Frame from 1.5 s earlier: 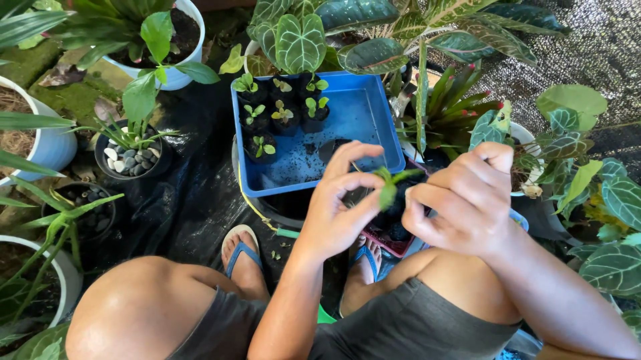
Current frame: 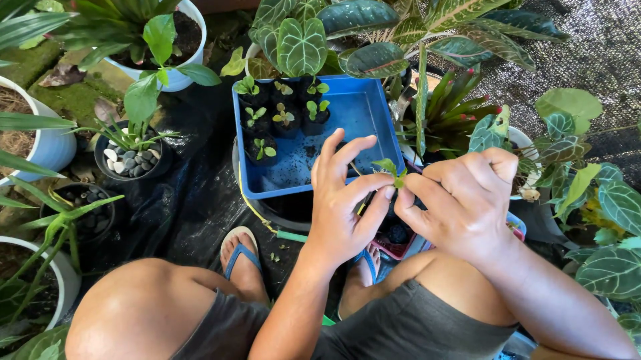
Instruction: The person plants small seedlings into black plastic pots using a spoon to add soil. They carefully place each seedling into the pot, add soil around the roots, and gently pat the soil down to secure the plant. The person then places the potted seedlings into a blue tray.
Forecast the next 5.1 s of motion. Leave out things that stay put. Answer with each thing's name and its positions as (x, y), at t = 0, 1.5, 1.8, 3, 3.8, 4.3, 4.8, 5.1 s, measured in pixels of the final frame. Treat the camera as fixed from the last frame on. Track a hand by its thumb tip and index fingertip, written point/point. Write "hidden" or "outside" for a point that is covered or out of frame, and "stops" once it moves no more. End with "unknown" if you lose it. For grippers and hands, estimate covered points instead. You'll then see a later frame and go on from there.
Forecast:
small green seedling with white roots: (395, 176) (379, 155) (379, 154) (359, 174) (357, 159) (388, 153) (392, 159) (377, 173)
small black plastic pot: (332, 155) (332, 155) (332, 155) (334, 152) (332, 143) (339, 138) (335, 146) (325, 160)
gold metal spoon: (356, 170) hidden hidden (354, 169) (352, 160) (370, 157) (368, 166) (356, 177)
left hand: (392, 191)/(393, 180) (378, 178)/(388, 166) (376, 174)/(387, 156) (332, 174)/(319, 134) (333, 162)/(319, 129) (346, 164)/(327, 117) (299, 140)/(323, 123) (280, 152)/(315, 133)
right hand: (410, 176)/(406, 178) (390, 171)/(393, 161) (390, 170)/(395, 163) (361, 181)/(357, 179) (352, 168)/(353, 168) (381, 158)/(378, 156) (388, 171)/(386, 168) (370, 181)/(369, 181)

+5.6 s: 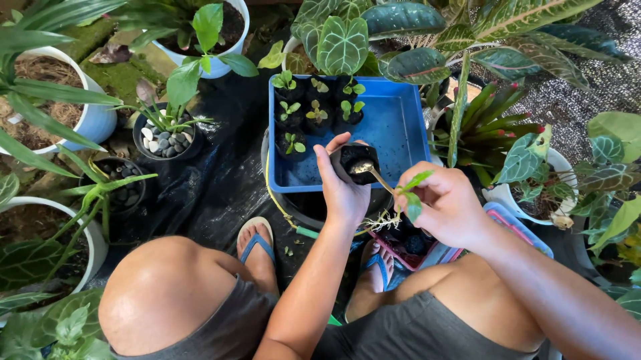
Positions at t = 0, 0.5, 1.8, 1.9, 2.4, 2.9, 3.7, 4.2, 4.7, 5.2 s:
small green seedling with white roots: (406, 192) (407, 190) (458, 192) (461, 182) (409, 162) (392, 174) (448, 161) (442, 163) (419, 167) (416, 174)
small black plastic pot: (356, 163) (350, 164) (336, 158) (328, 156) (316, 155) (340, 165) (350, 165) (379, 176) (386, 177) (386, 175)
gold metal spoon: (386, 185) (388, 185) (423, 165) (429, 158) (400, 157) (379, 170) (397, 184) (397, 184) hidden hidden
left hand: (314, 146)/(345, 135) (309, 146)/(340, 134) (298, 143)/(328, 131) (287, 141)/(319, 126) (273, 139)/(306, 125) (298, 139)/(332, 128) (311, 140)/(343, 131) (343, 150)/(374, 142) (353, 151)/(381, 144) (351, 150)/(381, 143)
right hand: (401, 198)/(401, 197) (404, 199)/(403, 196) (444, 200)/(451, 185) (451, 187)/(456, 177) (405, 166)/(407, 166) (391, 179)/(392, 179) (441, 163)/(435, 162) (431, 168)/(435, 169) (414, 168)/(419, 170) (418, 168)/(422, 170)

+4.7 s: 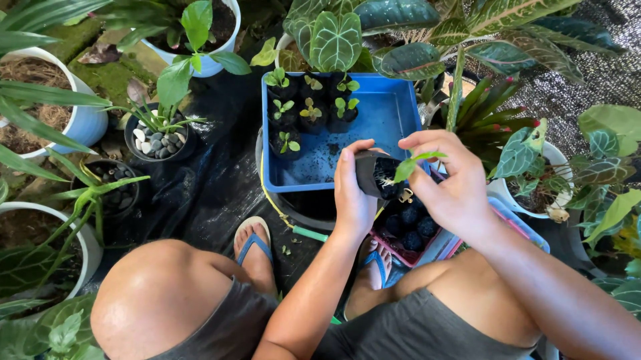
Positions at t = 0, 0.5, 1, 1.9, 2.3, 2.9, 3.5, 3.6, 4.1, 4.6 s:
small green seedling with white roots: (411, 164) (407, 171) (401, 178) (411, 191) (413, 185) (419, 172) (420, 166) (424, 164) (437, 164) (438, 170)
small black plastic pot: (378, 175) (378, 173) (378, 172) (386, 175) (386, 173) (386, 173) (395, 174) (398, 174) (405, 170) (404, 173)
left hand: (344, 149)/(372, 142) (342, 148)/(373, 140) (353, 147)/(387, 148) (365, 148)/(390, 156) (363, 147)/(389, 154) (366, 148)/(386, 157) (370, 148)/(395, 151) (371, 148)/(396, 149) (414, 206)/(399, 146) (408, 201)/(401, 155)
right hand: (405, 165)/(410, 167) (409, 165)/(413, 167) (404, 165)/(410, 173) (406, 170)/(407, 180) (410, 172)/(410, 175) (415, 171)/(416, 168) (417, 169)/(419, 162) (420, 164)/(422, 157) (432, 165)/(434, 156) (429, 170)/(434, 163)

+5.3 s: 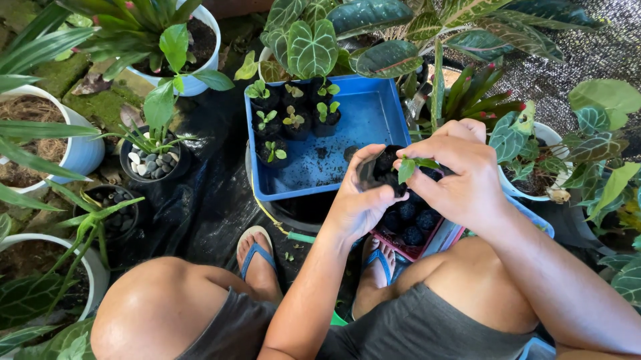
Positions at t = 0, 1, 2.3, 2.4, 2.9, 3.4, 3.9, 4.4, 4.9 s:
small green seedling with white roots: (412, 165) (411, 168) (383, 166) (381, 165) (325, 148) (307, 144) (302, 147) (291, 146) (286, 144)
small black plastic pot: (382, 171) (384, 167) (381, 166) (379, 165) (324, 149) (306, 145) (303, 147) (294, 147) (288, 142)
gold metal spoon: hidden hidden hidden hidden (371, 172) (362, 167) (372, 153) (383, 170) (372, 179)
left hand: (391, 195)/(382, 150) (377, 176)/(380, 141) (351, 156)/(371, 143) (349, 155)/(370, 143) (289, 141)/(310, 131) (274, 139)/(291, 130) (272, 136)/(289, 131) (263, 135)/(288, 135) (256, 141)/(290, 130)
right hand: (400, 162)/(408, 157) (399, 165)/(407, 160) (389, 181)/(394, 149) (389, 180)/(392, 148) (391, 154)/(398, 145) (369, 178)/(377, 169) (384, 160)/(375, 159) (408, 169)/(383, 170) (381, 200)/(375, 187)

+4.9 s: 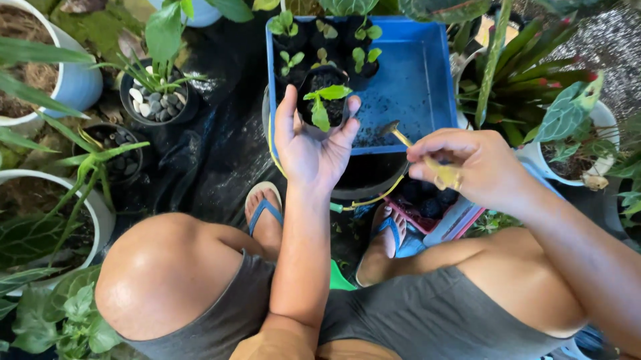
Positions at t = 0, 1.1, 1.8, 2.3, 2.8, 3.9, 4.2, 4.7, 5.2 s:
small green seedling with white roots: (322, 99) (333, 97) (328, 95) (333, 97) (379, 126) (400, 116) (403, 123) (410, 126) (401, 122)
small black plastic pot: (324, 97) (329, 95) (327, 94) (326, 100) (360, 123) (382, 121) (383, 124) (393, 126) (390, 121)
gold metal spoon: (415, 150) hidden (381, 167) (459, 139) (467, 89) (462, 90) (468, 89) (448, 101) (447, 117)
left hand: (287, 91)/(328, 82) (290, 91)/(317, 68) (287, 82)/(310, 72) (292, 92)/(310, 76) (331, 115)/(340, 95) (346, 104)/(369, 99) (350, 105)/(374, 102) (356, 108)/(379, 108) (349, 106)/(373, 104)
right hand: (421, 174)/(414, 159) (349, 182)/(356, 186) (398, 163)/(386, 164) (503, 127)/(486, 126) (519, 69)/(498, 72) (502, 74)/(483, 84) (514, 69)/(494, 79) (463, 93)/(455, 93) (440, 119)/(438, 114)

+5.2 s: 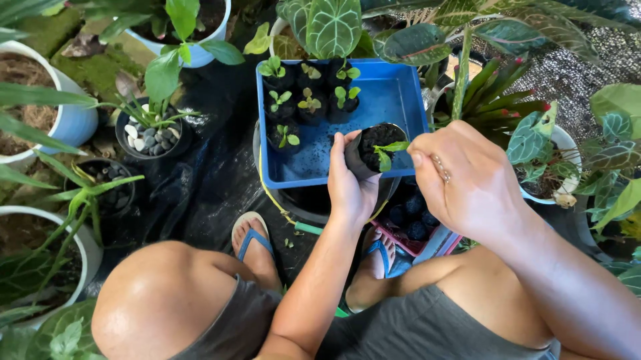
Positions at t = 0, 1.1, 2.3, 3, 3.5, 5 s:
small green seedling with white roots: (385, 152) (375, 159) (375, 168) (383, 175) (389, 168) (388, 136)
small black plastic pot: (375, 151) (365, 155) (367, 161) (368, 162) (373, 161) (381, 156)
gold metal spoon: (423, 152) (419, 155) (436, 156) (439, 163) (435, 158) (457, 148)
left hand: (337, 138)/(358, 136) (333, 137)/(356, 134) (342, 139)/(364, 136) (342, 145)/(359, 134) (346, 149)/(367, 134) (346, 137)/(385, 162)
right hand: (418, 153)/(415, 149) (433, 179)/(429, 171) (449, 179)/(446, 170) (460, 162)/(451, 165) (445, 173)/(443, 165) (468, 165)/(465, 158)

